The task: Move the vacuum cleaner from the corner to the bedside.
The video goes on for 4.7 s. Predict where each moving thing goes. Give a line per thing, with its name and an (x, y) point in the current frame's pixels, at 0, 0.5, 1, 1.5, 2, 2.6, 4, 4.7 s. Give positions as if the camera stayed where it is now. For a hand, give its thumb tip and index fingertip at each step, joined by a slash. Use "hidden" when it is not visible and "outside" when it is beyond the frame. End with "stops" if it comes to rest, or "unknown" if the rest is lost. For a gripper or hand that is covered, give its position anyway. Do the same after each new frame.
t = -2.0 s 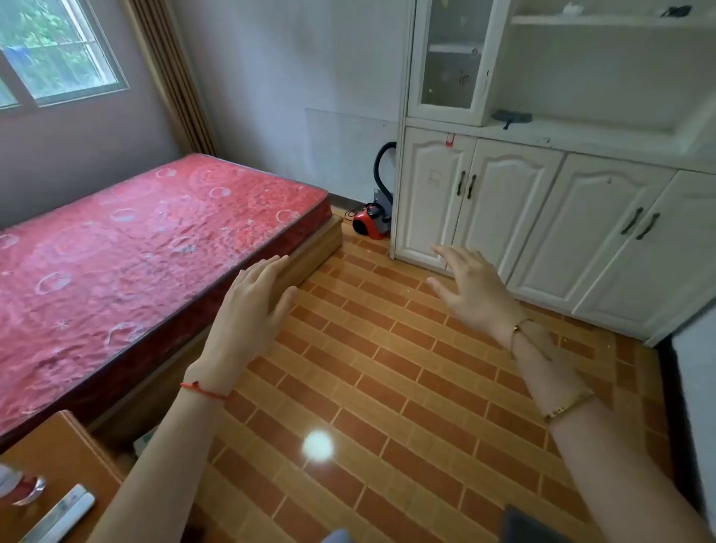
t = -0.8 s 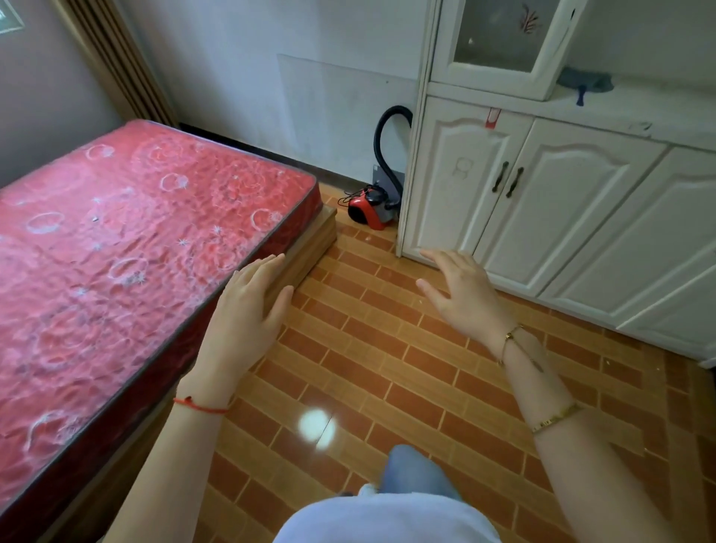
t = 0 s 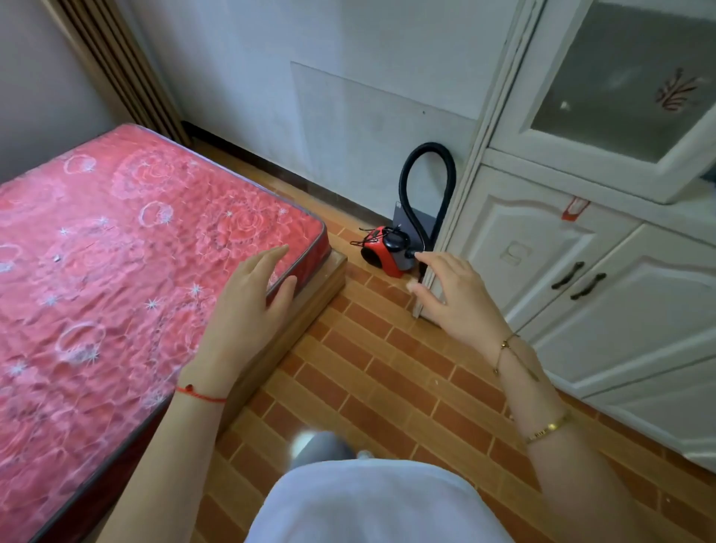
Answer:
red and black vacuum cleaner body: (387, 250) (387, 250) (387, 250) (387, 250) (387, 250) (389, 249) (381, 226) (359, 200)
black vacuum wand with hose and nozzle: (441, 213) (441, 213) (441, 213) (441, 213) (441, 213) (437, 220) (432, 159) (418, 97)
left hand: (291, 277)/(286, 247) (318, 163)/(316, 149) (339, 100)/(343, 90) (370, 115)/(374, 109) (382, 184)/(383, 179) (389, 233)/(391, 219) (385, 190)/(384, 186) (360, 156)/(359, 152)
right hand: (412, 282)/(416, 252) (401, 176)/(405, 162) (406, 117)/(413, 111) (420, 131)/(430, 128) (417, 189)/(436, 186) (411, 226)/(441, 223) (422, 169)/(430, 162) (408, 113)/(415, 108)

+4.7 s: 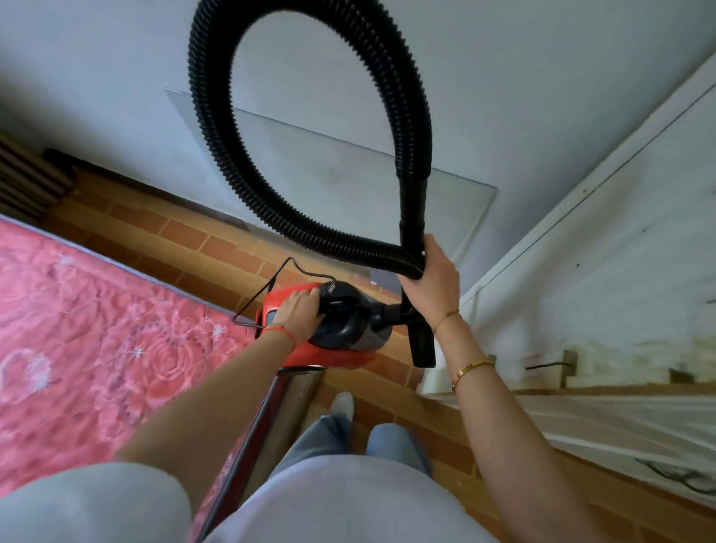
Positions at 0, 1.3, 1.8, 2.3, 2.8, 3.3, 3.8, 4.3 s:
red and black vacuum cleaner body: (328, 322) outside outside outside outside outside outside outside
black vacuum wand with hose and nozzle: (413, 230) outside outside outside hidden outside outside outside
left hand: (320, 311)/(317, 295) outside outside outside outside outside outside outside
right hand: (398, 260)/(408, 245) outside outside outside outside outside outside outside

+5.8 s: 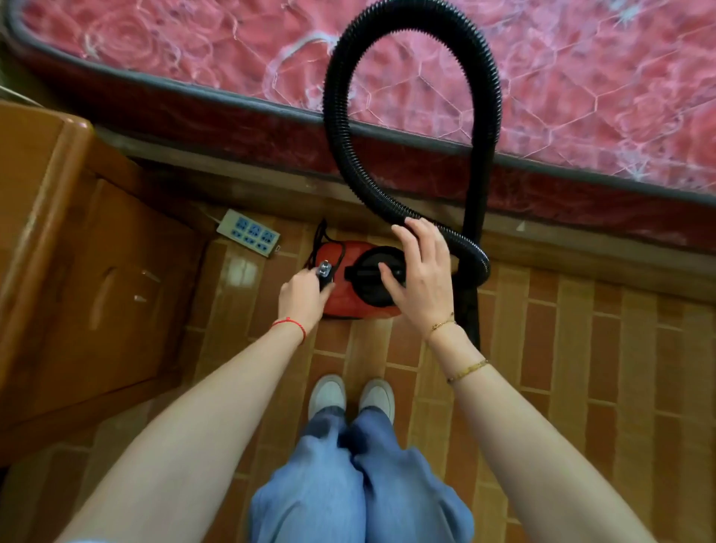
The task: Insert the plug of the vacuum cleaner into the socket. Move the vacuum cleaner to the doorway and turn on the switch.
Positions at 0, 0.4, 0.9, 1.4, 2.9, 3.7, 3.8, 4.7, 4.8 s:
black power plug with cord: (324, 272) (281, 264) (235, 245) (234, 219) (249, 243) (249, 243) (241, 242) (273, 287) (278, 294)
white power strip with blue sockets: (248, 232) (248, 232) (248, 232) (248, 232) (241, 230) (237, 232) (236, 233) (260, 267) (260, 267)
left hand: (332, 280)/(319, 276) (297, 266)/(296, 273) (257, 245)/(253, 253) (237, 256)/(235, 240) (246, 257)/(247, 239) (238, 256)/(235, 234) (231, 251)/(231, 227) (316, 248)/(310, 229) (334, 259)/(331, 230)
right hand: (385, 261)/(399, 229) (306, 273)/(308, 253) (256, 252)/(264, 250) (251, 215)/(252, 214) (251, 235)/(253, 223) (244, 237)/(252, 228) (237, 231)/(250, 226) (299, 233)/(297, 206) (317, 242)/(315, 215)

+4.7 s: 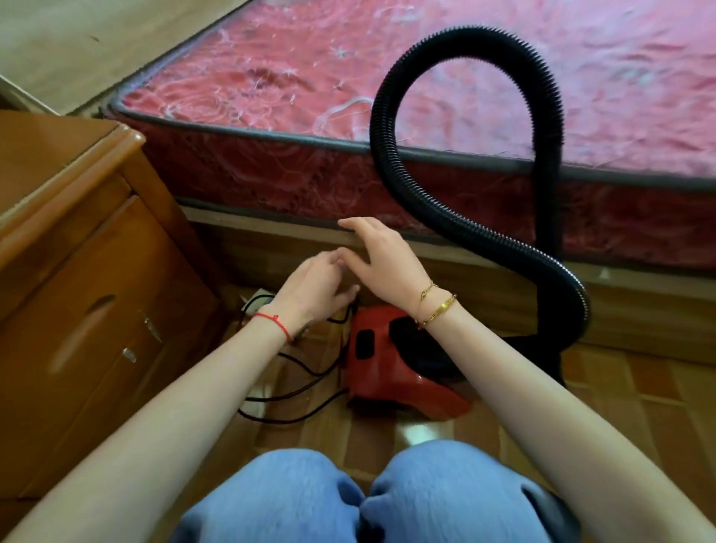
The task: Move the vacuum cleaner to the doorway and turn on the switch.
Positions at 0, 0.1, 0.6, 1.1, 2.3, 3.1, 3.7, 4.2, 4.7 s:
red and black vacuum cleaner body: (411, 360) (411, 360) (411, 360) (422, 361) (600, 366) hidden hidden hidden hidden
black vacuum wand with hose and nozzle: (548, 230) (548, 230) (548, 230) (549, 245) outside hidden hidden hidden hidden
black power plug with cord: (303, 319) (310, 322) (366, 344) (366, 344) (366, 344) (366, 344) (366, 344) (366, 344) hidden
left hand: (358, 284)/(351, 265) (381, 295)/(376, 265) (458, 347)/(452, 299) (454, 336)/(445, 326) outside unknown
right hand: (341, 247)/(339, 219) (365, 248)/(362, 217) (498, 272)/(551, 210) (530, 283)/(562, 249) outside unknown

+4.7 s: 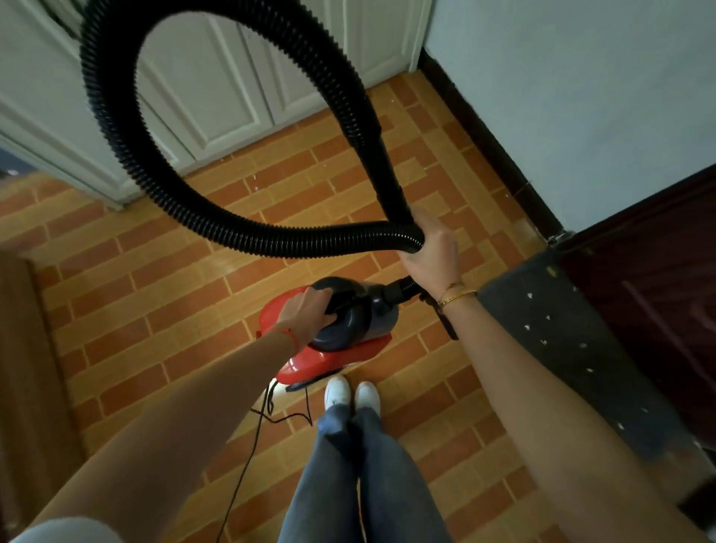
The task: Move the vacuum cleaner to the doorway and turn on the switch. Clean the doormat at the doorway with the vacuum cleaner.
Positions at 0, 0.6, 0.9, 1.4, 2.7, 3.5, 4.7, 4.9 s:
red and black vacuum cleaner body: (328, 327) (356, 309) (350, 309) (346, 312) (342, 318) stops
black vacuum wand with hose and nozzle: (393, 202) (414, 240) (406, 253) (403, 264) (399, 267) (393, 272) (383, 263) (374, 267)
left hand: (333, 312)/(328, 299) (360, 301)/(359, 291) (354, 303)/(352, 295) (348, 309)/(348, 300) (329, 337)/(315, 315) (323, 333)/(315, 308) (301, 246)/(306, 211) (352, 264)/(359, 235)
right hand: (400, 241)/(401, 207) (415, 269)/(419, 244) (403, 275)/(407, 257) (396, 282)/(402, 269) (390, 285)/(399, 273) (372, 297)/(392, 270) (378, 273)/(383, 264) (368, 274)/(375, 267)

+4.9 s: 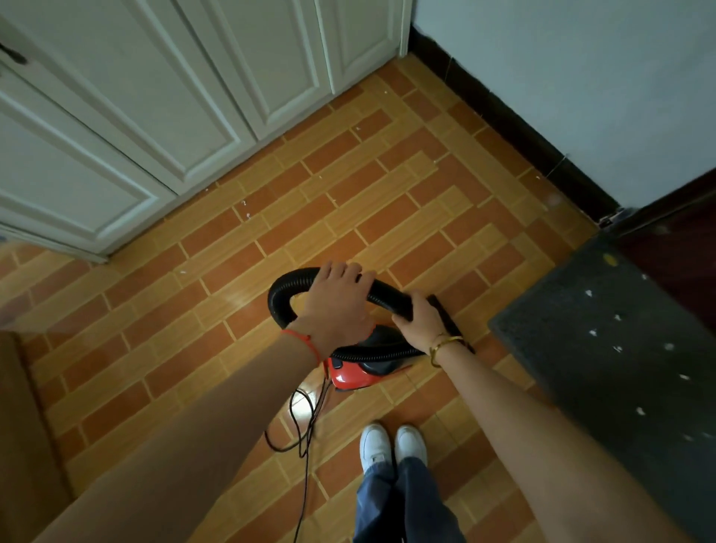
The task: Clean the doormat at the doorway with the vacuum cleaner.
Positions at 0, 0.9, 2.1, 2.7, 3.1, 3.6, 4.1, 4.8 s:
black vacuum wand with hose and nozzle: (401, 305) (417, 342) (615, 354) (619, 346) (608, 360) (635, 343) (699, 309) outside
left hand: (370, 310)/(373, 267) (413, 351)/(397, 336) (643, 386)/(617, 394) (623, 389)/(611, 390) (612, 413)/(599, 414) (650, 386)/(640, 392) (714, 346)/(713, 356) outside
right hand: (393, 313)/(400, 300) (418, 350)/(413, 333) (590, 365)/(592, 375) (600, 363)/(586, 353) (600, 390)/(576, 367) (620, 360)/(599, 344) (677, 331)/(664, 323) outside/(709, 308)

